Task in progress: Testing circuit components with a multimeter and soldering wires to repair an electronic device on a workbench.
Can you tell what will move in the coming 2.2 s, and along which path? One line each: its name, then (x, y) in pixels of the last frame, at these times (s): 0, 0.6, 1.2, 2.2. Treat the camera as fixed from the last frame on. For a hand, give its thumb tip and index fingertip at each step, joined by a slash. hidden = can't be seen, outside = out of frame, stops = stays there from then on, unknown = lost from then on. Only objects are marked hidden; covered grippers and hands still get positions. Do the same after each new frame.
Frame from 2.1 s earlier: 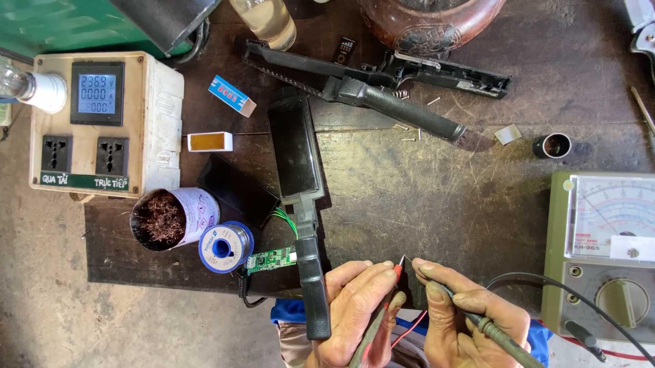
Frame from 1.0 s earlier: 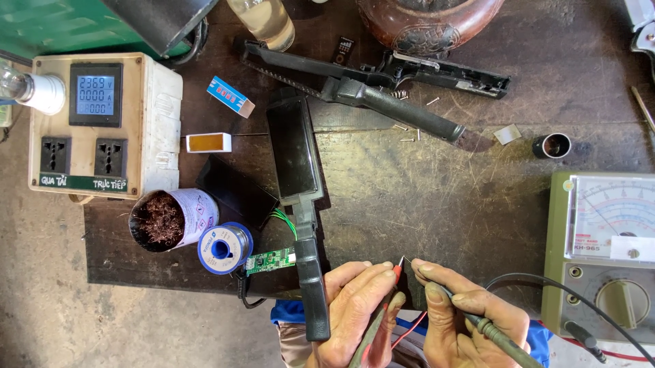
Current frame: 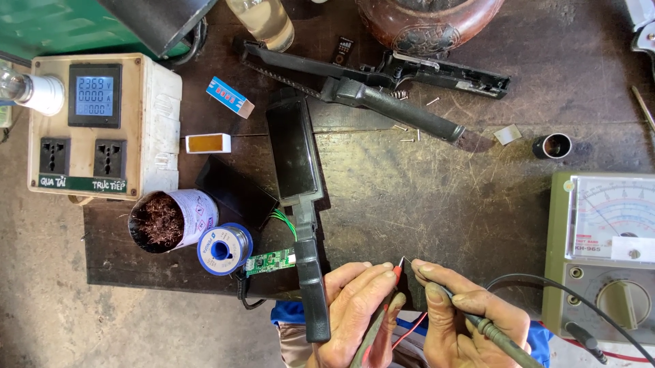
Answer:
red-tipped multimeter probe: (377, 320) (376, 321) (377, 320) outside
black multimeter probe: (479, 322) (479, 324) (481, 323) outside
left hand: (396, 294)/(393, 272) (396, 298)/(393, 273) (397, 296)/(395, 273) outside
right hand: (437, 286)/(471, 301) (438, 287)/(470, 304) (439, 285)/(471, 302) outside

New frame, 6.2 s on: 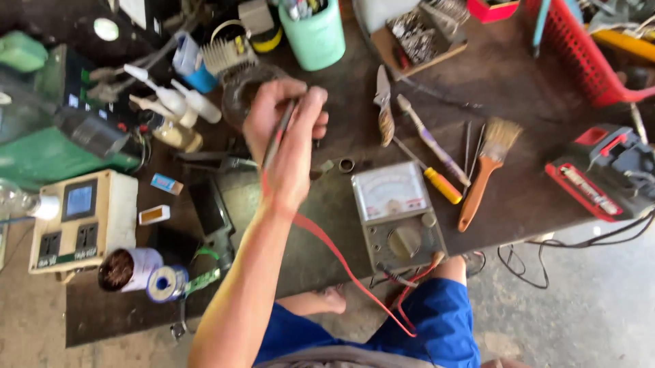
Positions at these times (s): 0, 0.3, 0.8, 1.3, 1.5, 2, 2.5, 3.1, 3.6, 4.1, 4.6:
red-tipped multimeter probe: (276, 139) (222, 352) (240, 322) (245, 296) (250, 293) stops
black multimeter probe: hidden hidden (310, 292) (300, 281) (292, 277) stops
left hand: (320, 94)/(310, 98) (256, 321)/(258, 310) (256, 290)/(248, 278) (263, 270)/(251, 260) (266, 270)/(255, 266) (267, 269)/(259, 265) stops

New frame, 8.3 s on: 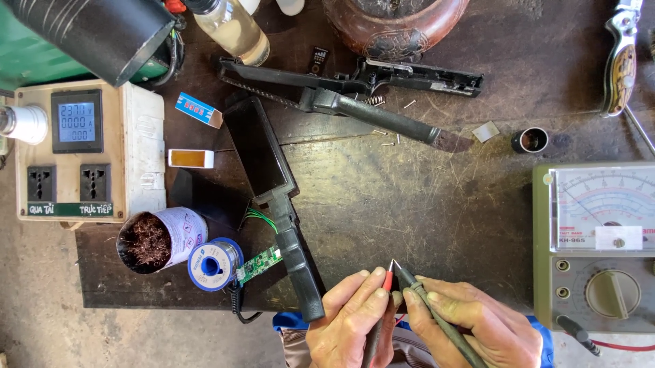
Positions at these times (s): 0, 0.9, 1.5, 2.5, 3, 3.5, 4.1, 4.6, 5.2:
red-tipped multimeter probe: (377, 325) outside outside outside outside outside outside (385, 364) (384, 364)
black multimeter probe: (440, 319) (547, 367) outside outside outside outside (462, 357) (460, 352) (457, 352)
multimeter selector dial: (612, 293) (612, 293) (633, 295) (630, 294) (641, 292) (625, 297) stops
left hand: (398, 294)/(386, 288) outside outside outside outside outside/(422, 354) (400, 320)/(392, 317) (403, 312)/(396, 313) (401, 314)/(392, 311)

